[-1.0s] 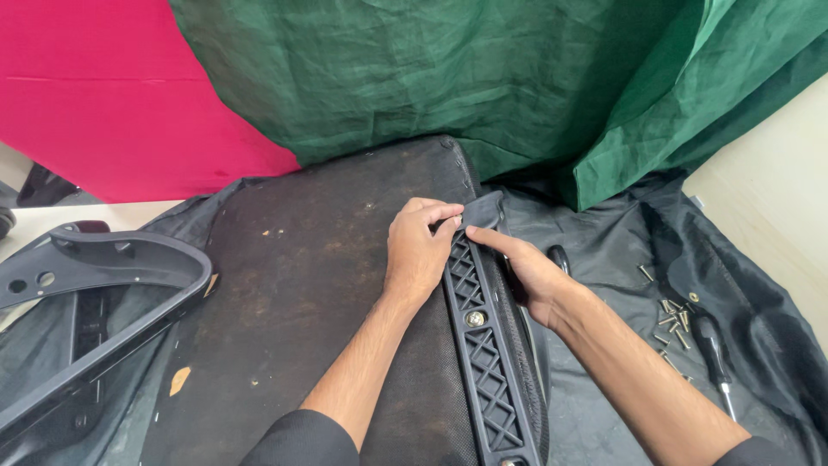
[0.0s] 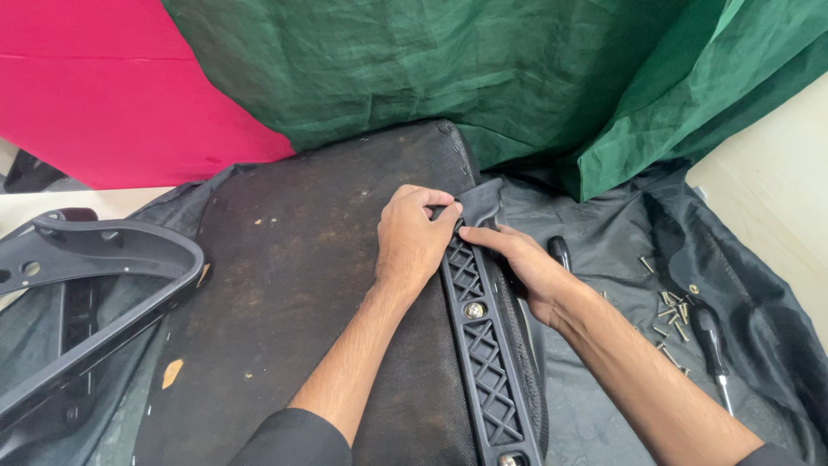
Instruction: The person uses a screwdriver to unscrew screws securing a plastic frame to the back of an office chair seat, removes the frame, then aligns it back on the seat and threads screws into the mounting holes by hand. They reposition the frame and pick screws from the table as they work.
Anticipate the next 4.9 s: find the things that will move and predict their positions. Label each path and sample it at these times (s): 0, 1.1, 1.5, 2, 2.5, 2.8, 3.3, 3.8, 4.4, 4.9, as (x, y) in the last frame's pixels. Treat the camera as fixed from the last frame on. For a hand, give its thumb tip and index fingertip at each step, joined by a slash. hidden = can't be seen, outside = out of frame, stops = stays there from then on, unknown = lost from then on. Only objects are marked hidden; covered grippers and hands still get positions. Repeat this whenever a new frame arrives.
right hand: (465, 231)/(459, 241) (468, 237)/(461, 238) (467, 235)/(461, 239) (467, 235)/(460, 239) (466, 236)/(460, 239) (466, 234)/(460, 240) (469, 245)/(461, 264) stops

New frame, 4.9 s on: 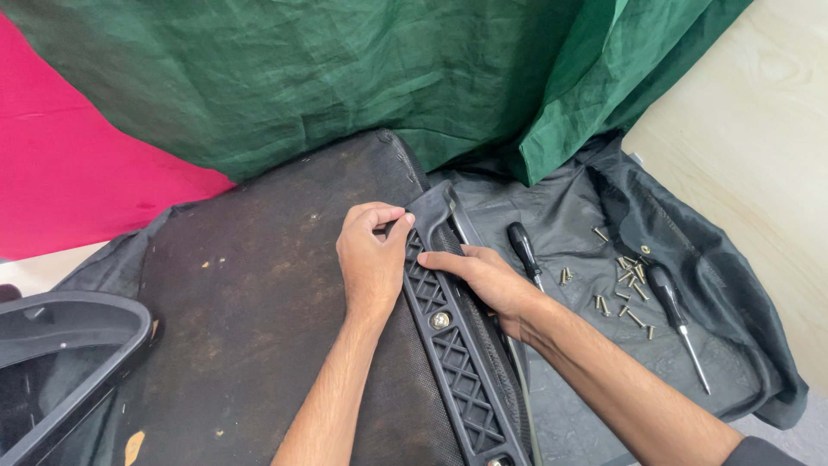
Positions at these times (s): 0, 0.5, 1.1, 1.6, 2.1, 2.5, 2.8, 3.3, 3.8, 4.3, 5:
gray plastic armrest frame: (446, 334) (446, 333) (448, 333) (449, 334) (449, 334) (448, 333) (444, 331) (449, 324) (459, 318) (473, 320) (538, 310)
brass screw: (409, 217) hidden hidden (407, 222) (404, 222) (402, 222) (378, 241) stops
left hand: (406, 216)/(401, 214) (414, 215)/(398, 219) (408, 217)/(403, 205) (408, 216)/(405, 215) (413, 218)/(402, 217) (411, 216)/(407, 217) (385, 237)/(381, 223) (187, 370)/(176, 361) (163, 404)/(124, 419) (164, 391)/(163, 427) (203, 364)/(215, 388)
right hand: (424, 258)/(427, 271) (425, 256)/(428, 270) (425, 258)/(428, 270) (426, 259)/(426, 270) (429, 260)/(428, 271) (426, 262)/(427, 274) (423, 262)/(427, 271) (431, 257)/(429, 267) (449, 270)/(445, 283) (446, 276)/(445, 289) (512, 270)/(512, 293)

